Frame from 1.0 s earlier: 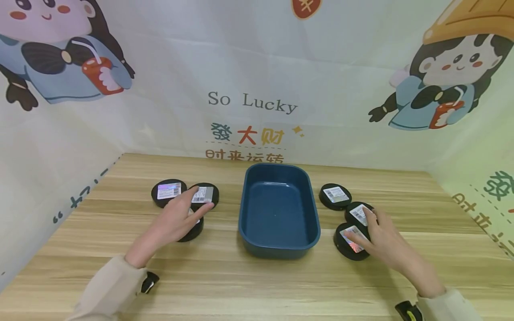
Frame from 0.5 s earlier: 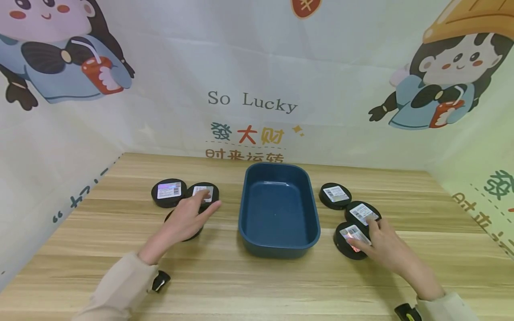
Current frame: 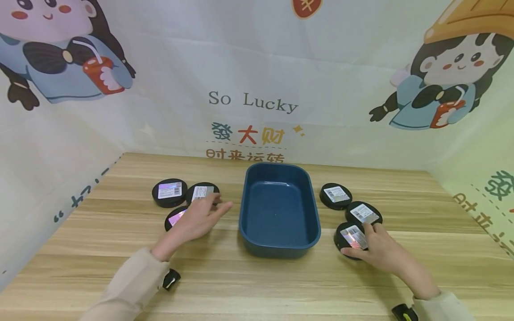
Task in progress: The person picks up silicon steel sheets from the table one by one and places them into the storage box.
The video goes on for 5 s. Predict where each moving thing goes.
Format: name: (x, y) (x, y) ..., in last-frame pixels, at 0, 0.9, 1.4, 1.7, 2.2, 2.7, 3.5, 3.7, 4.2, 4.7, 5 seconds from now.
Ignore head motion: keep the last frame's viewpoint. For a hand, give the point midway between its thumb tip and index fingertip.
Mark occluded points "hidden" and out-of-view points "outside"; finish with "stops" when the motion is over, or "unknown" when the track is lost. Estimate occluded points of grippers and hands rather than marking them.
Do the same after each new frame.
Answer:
black round disc with label: (353, 241) (353, 241) (353, 241) (353, 241) (353, 240) (353, 240) (352, 228) (351, 223) (346, 217) (332, 211) (324, 208)
left hand: (223, 196) (241, 206) stops
right hand: (340, 232) (341, 234) (339, 239) (339, 240) (343, 239) (343, 242) (341, 225) (339, 219) (334, 212) (321, 207) (312, 205)

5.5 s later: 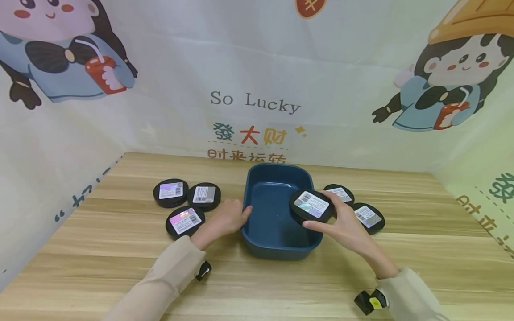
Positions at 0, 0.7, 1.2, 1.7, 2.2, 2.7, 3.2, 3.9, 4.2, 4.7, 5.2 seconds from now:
black round disc with label: (311, 207) (296, 203) (287, 202) (283, 204) (280, 210) (279, 212) stops
right hand: (301, 203) (288, 199) (281, 197) (276, 198) (273, 204) (272, 206) (271, 210) (270, 217) (271, 218) (272, 214) (275, 201)

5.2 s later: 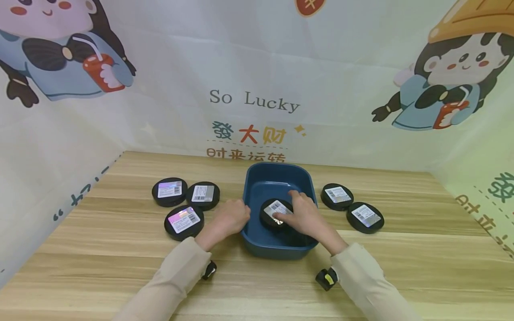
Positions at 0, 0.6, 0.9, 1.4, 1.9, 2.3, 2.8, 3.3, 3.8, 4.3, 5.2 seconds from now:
right hand: (274, 200) (289, 191) (301, 189) (321, 192) (338, 196) (349, 199) (358, 204) (357, 212) (350, 221) (349, 222) (351, 218)

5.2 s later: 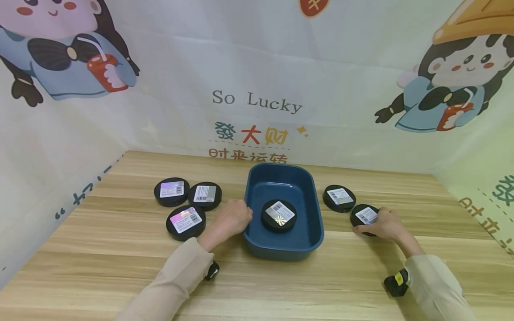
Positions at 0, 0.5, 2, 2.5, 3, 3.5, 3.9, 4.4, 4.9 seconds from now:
black round disc with label: (368, 219) (373, 218) (360, 198) (346, 193) (327, 192) (313, 193) (302, 196) (291, 199) (284, 204)
right hand: (354, 220) (359, 220) (347, 194) (335, 190) (315, 190) (302, 190) (293, 192) (283, 195) (277, 199)

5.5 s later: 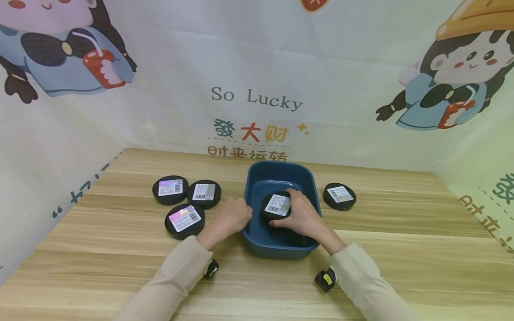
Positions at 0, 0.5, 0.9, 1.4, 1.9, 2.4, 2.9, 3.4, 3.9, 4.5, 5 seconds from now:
right hand: (272, 201) (272, 202) (272, 203) (272, 203) (272, 204) (273, 204) (282, 201) (291, 191) (303, 186) (315, 184) (324, 183)

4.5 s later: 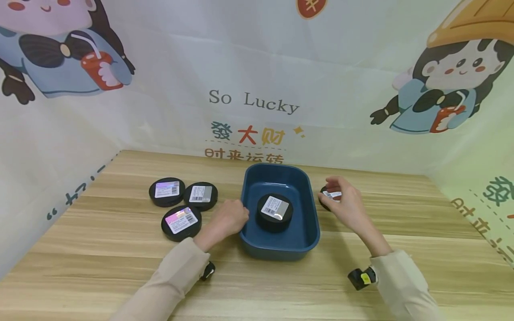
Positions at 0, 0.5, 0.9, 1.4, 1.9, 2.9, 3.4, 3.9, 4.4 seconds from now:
right hand: (311, 186) (320, 185) (325, 185) (329, 187) (330, 189) (323, 200) stops

